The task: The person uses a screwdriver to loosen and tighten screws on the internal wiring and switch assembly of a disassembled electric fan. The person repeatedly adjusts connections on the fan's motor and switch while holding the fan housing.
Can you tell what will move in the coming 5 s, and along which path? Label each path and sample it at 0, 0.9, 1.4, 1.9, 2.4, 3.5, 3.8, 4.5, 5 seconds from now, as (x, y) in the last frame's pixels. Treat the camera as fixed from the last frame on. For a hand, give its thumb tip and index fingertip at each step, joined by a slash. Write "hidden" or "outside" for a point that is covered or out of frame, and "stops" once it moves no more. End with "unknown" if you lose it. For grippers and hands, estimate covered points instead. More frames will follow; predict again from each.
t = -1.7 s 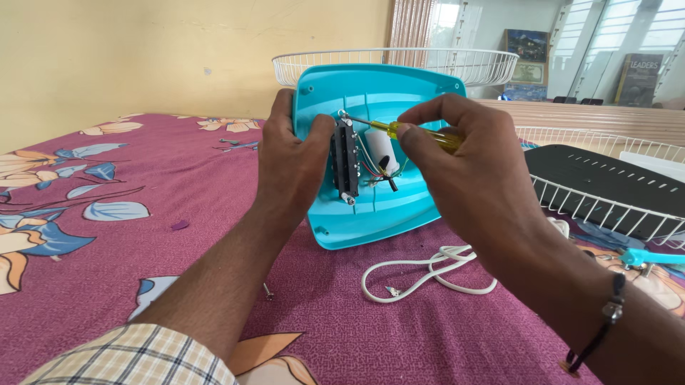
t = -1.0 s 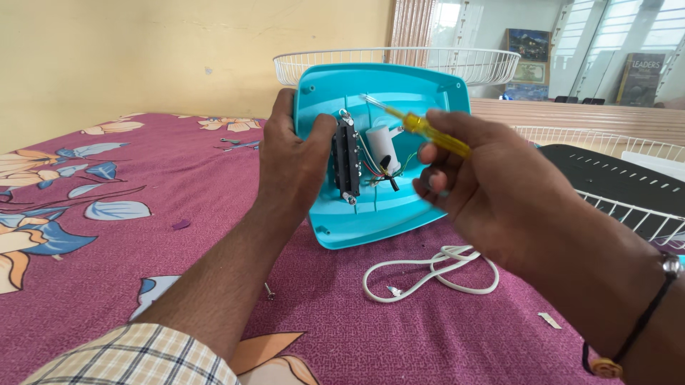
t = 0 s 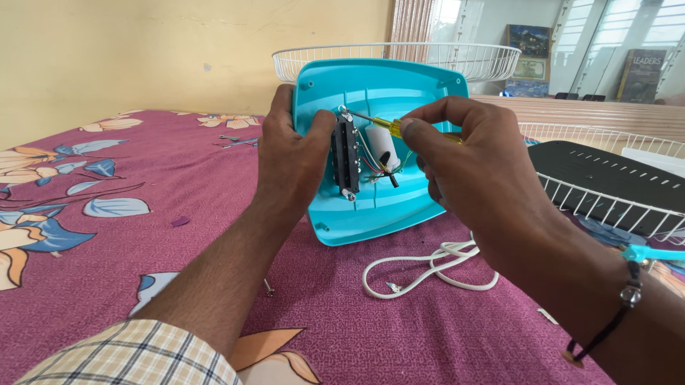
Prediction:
yellow-handled screwdriver: (398, 128) (421, 122) (409, 132) (404, 135) (399, 124) (412, 130) (410, 133) (402, 127) (414, 124)
right hand: (411, 131)/(408, 138) (438, 111)/(421, 125) (425, 126)/(417, 139) (425, 127)/(414, 142) (409, 131)/(402, 119) (434, 116)/(429, 136) (425, 118)/(427, 138) (406, 133)/(413, 112) (426, 143)/(423, 108)

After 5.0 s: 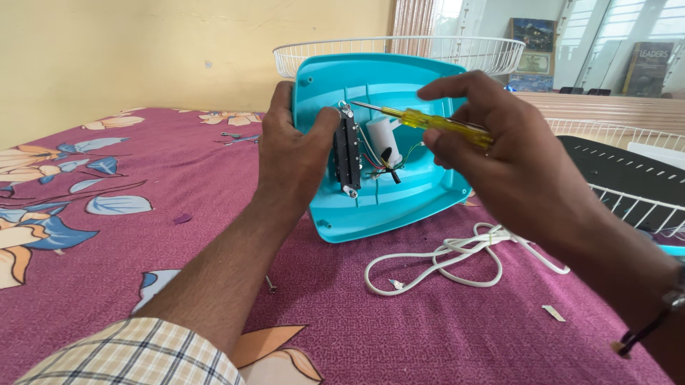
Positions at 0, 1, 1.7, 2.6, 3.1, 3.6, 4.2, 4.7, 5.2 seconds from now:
yellow-handled screwdriver: (418, 119) (457, 263) (447, 285) stops
left hand: (333, 112)/(321, 99) (318, 112)/(305, 102) (319, 115)/(307, 106) (332, 105)/(321, 109) (340, 101)/(321, 107) (343, 101)/(322, 105) stops
right hand: (430, 138)/(426, 103) (469, 268)/(459, 262) (440, 265)/(427, 232) (370, 112)/(374, 107) (351, 117)/(359, 115) (355, 108)/(361, 111) (366, 112)/(355, 100) (380, 86)/(375, 122) (358, 109)/(368, 123)

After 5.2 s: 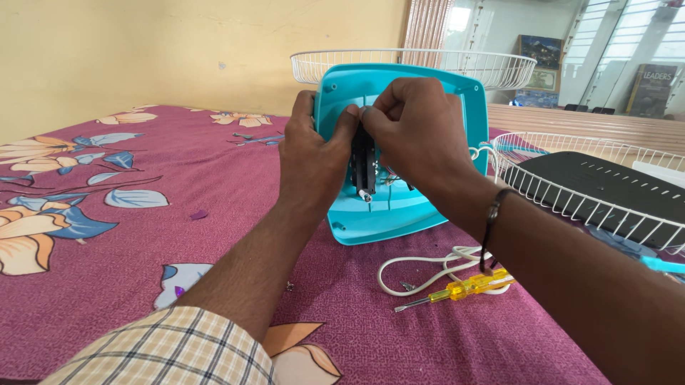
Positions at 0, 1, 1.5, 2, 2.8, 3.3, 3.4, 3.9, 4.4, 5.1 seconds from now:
yellow-handled screwdriver: (458, 291) (458, 291) (458, 291) (458, 291) (458, 291) (458, 291) (458, 291) (458, 291) (458, 291) (465, 253)
small metal screw: (363, 111) (461, 156) (470, 179) (465, 181) (525, 213) (545, 269) (541, 272) (540, 277) hidden hidden
left hand: (357, 106)/(337, 107) (333, 86)/(289, 47) (472, 184)/(471, 156) (465, 180)/(459, 172) (457, 192)/(459, 168) (433, 200)/(432, 166) (430, 200)/(430, 168) (408, 191)/(416, 172) (396, 165)/(407, 149) (333, 114)/(286, 70)
right hand: (370, 116)/(379, 130) (472, 157)/(464, 166) (490, 179)/(472, 189) (497, 179)/(475, 189) (531, 219)/(529, 229) (562, 284)/(563, 282) (548, 278)/(557, 282) (547, 280)/(557, 284) (505, 259)/(499, 243) (457, 262)/(440, 258)

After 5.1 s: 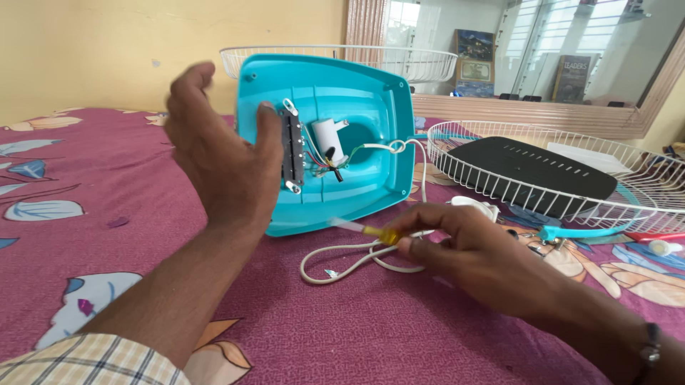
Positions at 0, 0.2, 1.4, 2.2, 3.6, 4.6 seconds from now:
yellow-handled screwdriver: (392, 236) (401, 202) (380, 141) (381, 144) (374, 129) (374, 134)
left hand: (269, 110)/(212, 66) (290, 117)/(226, 94) (301, 134)/(270, 123) (305, 135)/(265, 114) (296, 132)/(274, 101) (298, 131)/(276, 102)
right hand: (399, 247)/(385, 245) (416, 214)/(403, 220) (392, 145)/(376, 149) (390, 149)/(375, 152) (376, 129)/(374, 138) (384, 139)/(374, 140)

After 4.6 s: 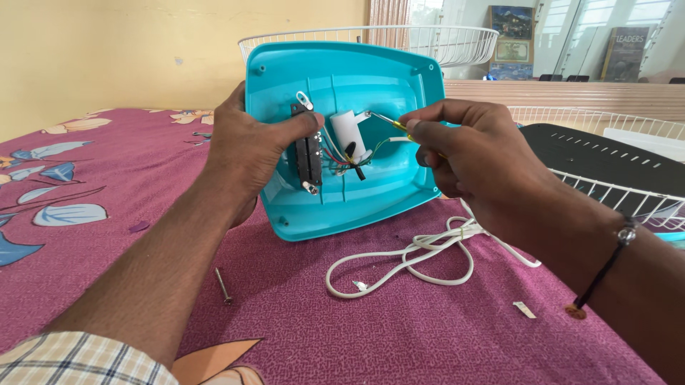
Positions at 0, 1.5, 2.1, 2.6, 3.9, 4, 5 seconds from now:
yellow-handled screwdriver: (405, 127) (411, 112) (416, 129) stops
left hand: (321, 126)/(297, 95) (322, 131)/(291, 89) (323, 126)/(296, 93) (321, 126)/(298, 99) (319, 119)/(290, 92) (316, 117)/(281, 95) (311, 115)/(296, 104)
right hand: (413, 131)/(402, 132) (408, 123)/(403, 115) (414, 149)/(403, 125) (436, 127)/(436, 136) (408, 143)/(414, 129) (420, 140)/(418, 132) (423, 136)/(421, 131)

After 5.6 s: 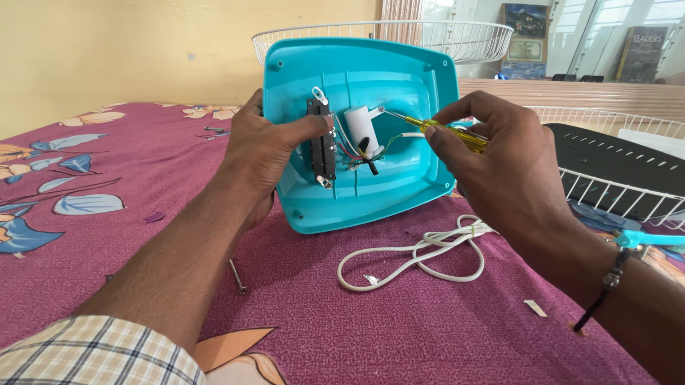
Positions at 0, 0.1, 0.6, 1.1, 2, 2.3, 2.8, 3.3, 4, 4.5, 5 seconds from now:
yellow-handled screwdriver: (430, 126) (430, 126) (432, 125) (433, 125) (428, 123) (431, 122) (424, 128) (430, 117) (429, 118) (424, 111) (429, 121)
left hand: (331, 127)/(308, 96) (333, 129)/(308, 99) (329, 128)/(311, 99) (328, 110)/(272, 66) (333, 116)/(294, 78) stops
right hand: (432, 134)/(441, 125) (435, 134)/(441, 129) (435, 131)/(436, 129) (437, 129)/(438, 120) (426, 128)/(434, 116) (426, 124)/(435, 102) (420, 129)/(419, 117) (425, 118)/(419, 111) (428, 126)/(425, 122) (421, 115)/(410, 104) (418, 131)/(411, 119)

